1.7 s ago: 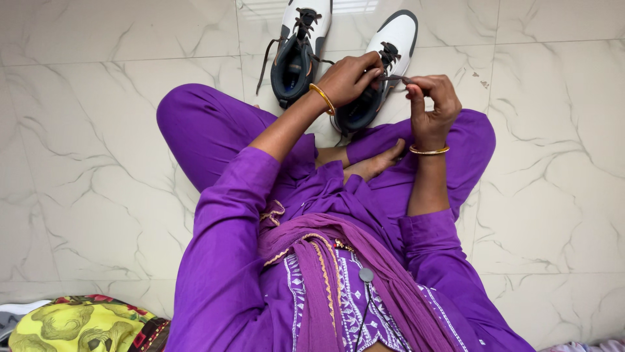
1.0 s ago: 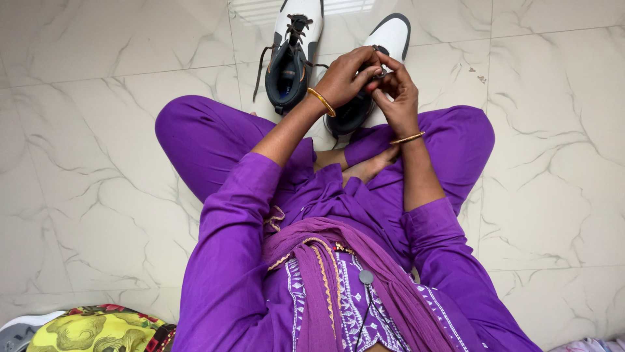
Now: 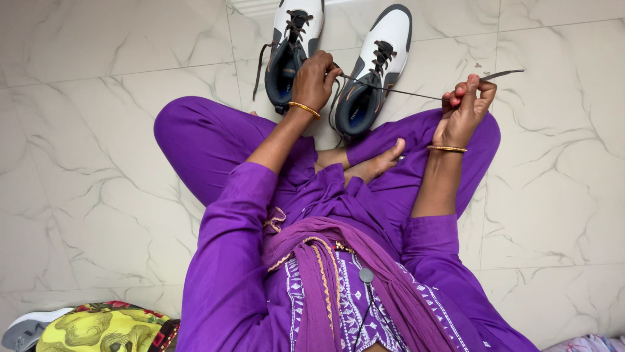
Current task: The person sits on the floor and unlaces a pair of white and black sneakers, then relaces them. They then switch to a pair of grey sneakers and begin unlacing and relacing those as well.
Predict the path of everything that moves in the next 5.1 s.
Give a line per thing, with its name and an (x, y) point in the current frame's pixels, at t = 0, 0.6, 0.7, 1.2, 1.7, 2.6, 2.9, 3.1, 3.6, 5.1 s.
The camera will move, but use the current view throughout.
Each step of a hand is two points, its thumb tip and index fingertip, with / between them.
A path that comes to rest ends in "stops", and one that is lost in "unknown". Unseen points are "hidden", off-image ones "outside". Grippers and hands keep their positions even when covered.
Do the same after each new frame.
dark shoelace: (381, 88) (384, 85) (382, 84) (380, 85) (376, 78) (382, 75) (380, 76) (377, 75) (376, 72) (379, 78)
left hand: (342, 69)/(330, 70) (376, 61)/(378, 70) (380, 63)/(383, 69) (376, 66)/(380, 68) (368, 67)/(375, 62) (375, 81)/(377, 76) (374, 79)/(375, 67) (373, 75)/(367, 72) (370, 84)/(366, 81) (372, 74)/(373, 73)
right hand: (477, 78)/(473, 86) (386, 100)/(389, 91) (387, 97)/(389, 93) (393, 101)/(395, 102) (398, 77)/(386, 83) (386, 73)/(386, 67) (386, 77)/(383, 71) (384, 79)/(381, 69) (379, 70)/(386, 55) (392, 107)/(382, 98)

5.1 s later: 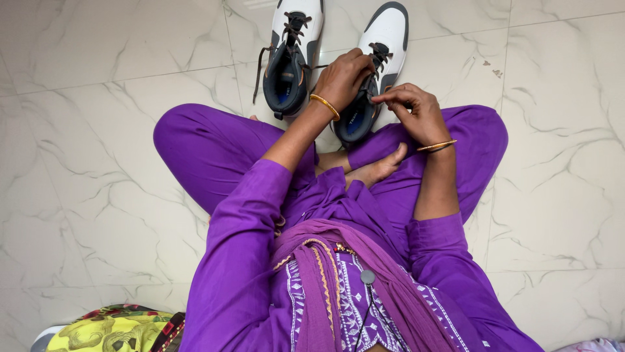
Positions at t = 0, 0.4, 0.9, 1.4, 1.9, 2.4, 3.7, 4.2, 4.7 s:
dark shoelace: (374, 74) (377, 77) (379, 75) (376, 71) (376, 70) (377, 70) (379, 90) (377, 67) (358, 60)
left hand: (368, 70)/(368, 70) (366, 62)/(365, 60) (373, 62)/(360, 62) (365, 66)/(363, 67) (364, 57)/(362, 58) (373, 57)/(361, 56) (368, 62)/(375, 61) (372, 85)/(382, 85) (353, 70)/(364, 59)
right hand: (388, 103)/(378, 95) (407, 84)/(406, 71) (414, 68)/(416, 63) (400, 63)/(403, 55) (404, 64)/(402, 51) (400, 63)/(405, 44) (421, 73)/(424, 56) (396, 21)/(395, 8) (377, 75)/(369, 54)

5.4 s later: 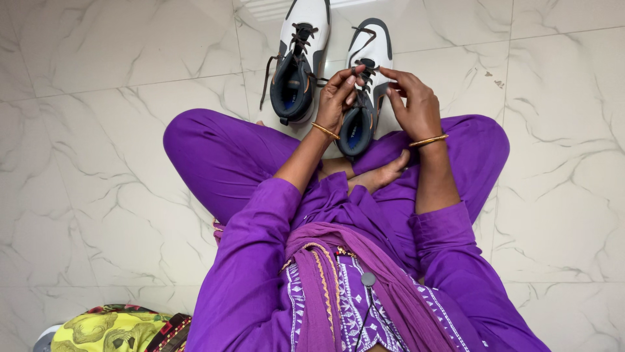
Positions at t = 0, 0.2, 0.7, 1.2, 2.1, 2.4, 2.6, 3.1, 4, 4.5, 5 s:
dark shoelace: (364, 75) (364, 77) (366, 79) (364, 80) (364, 81) (366, 83) (364, 82) (364, 84) (370, 99) (369, 88) (378, 99)
left hand: (354, 78)/(361, 68) (362, 78)/(371, 72) (361, 111)/(361, 88) (355, 107)/(356, 92) (355, 107)/(348, 96) (357, 108)/(342, 101) (350, 104)/(344, 98) (355, 91)/(353, 87) (360, 101)/(358, 97) (365, 91)/(368, 89) (354, 87)/(366, 78)
right hand: (384, 95)/(379, 73) (363, 105)/(367, 91) (366, 110)/(370, 96) (364, 113)/(371, 98) (364, 104)/(371, 92) (368, 103)/(371, 91) (393, 81)/(390, 79) (368, 87)/(371, 81) (411, 68)/(415, 46) (375, 102)/(375, 84) (425, 62)/(419, 64)

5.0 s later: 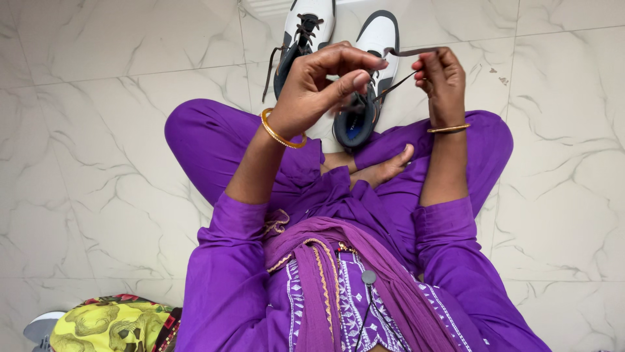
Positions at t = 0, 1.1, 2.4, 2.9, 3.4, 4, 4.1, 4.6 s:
dark shoelace: (383, 90) (371, 76) (371, 74) (368, 67) stops
left hand: (360, 77)/(372, 67) (363, 91)/(368, 86) (362, 87)/(355, 86) (366, 84)/(358, 83) stops
right hand: (432, 53)/(425, 55) (373, 92)/(362, 107) (384, 94)/(376, 91) (374, 76)/(368, 72) (367, 80)/(369, 78) stops

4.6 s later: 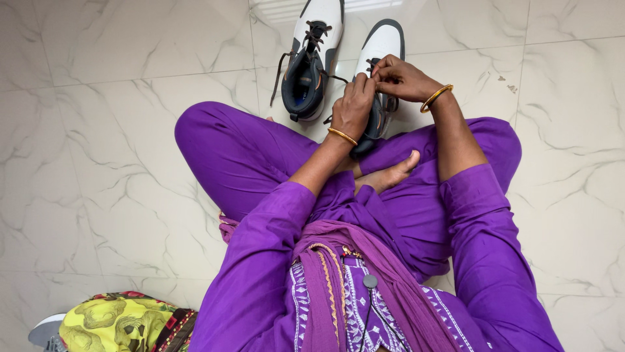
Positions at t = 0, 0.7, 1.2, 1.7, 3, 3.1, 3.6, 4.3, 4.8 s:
white and black sneaker: (376, 86) (377, 84) (377, 86) (375, 86) (360, 82) stops
dark shoelace: (374, 71) (378, 68) (378, 70) (386, 72) (371, 92) (374, 91) (369, 81) (379, 88) (378, 84)
left hand: (371, 89)/(369, 87) (369, 81)/(368, 81) (372, 84)/(372, 81) (369, 94)/(355, 89) outside/(388, 15) (355, 17)/(381, 33) (363, 71)/(376, 61) (348, 82)/(337, 85) (381, 79)/(382, 78)
right hand: (377, 87)/(375, 85) (386, 81)/(382, 76) (382, 84)/(383, 77) (449, 19)/(453, 9) (440, 76)/(422, 71) (455, 73)/(433, 62) (346, 120)/(337, 127) (473, 47)/(463, 29) (394, 62)/(398, 19)

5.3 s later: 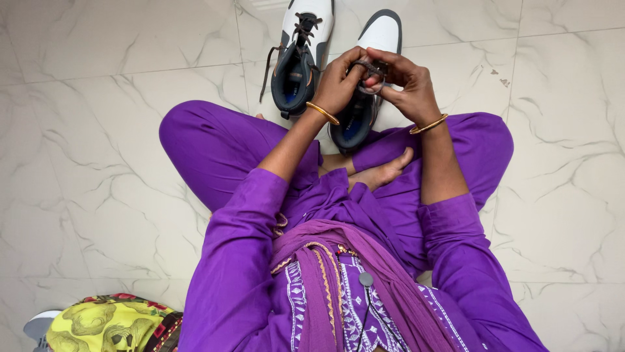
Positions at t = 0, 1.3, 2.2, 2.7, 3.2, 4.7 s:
dark shoelace: (370, 72) (385, 77) (385, 71) (388, 71) (383, 69) (379, 67)
left hand: (366, 61)/(368, 62) (361, 85)/(361, 80) (383, 60)/(382, 64) (384, 67)/(389, 68) (384, 76)/(375, 67) (373, 68)/(365, 71)
right hand: (378, 79)/(372, 50) (399, 78)/(399, 74) (417, 61)/(410, 72) (404, 61)/(397, 63) (390, 76)/(386, 66) (379, 77)/(378, 69)

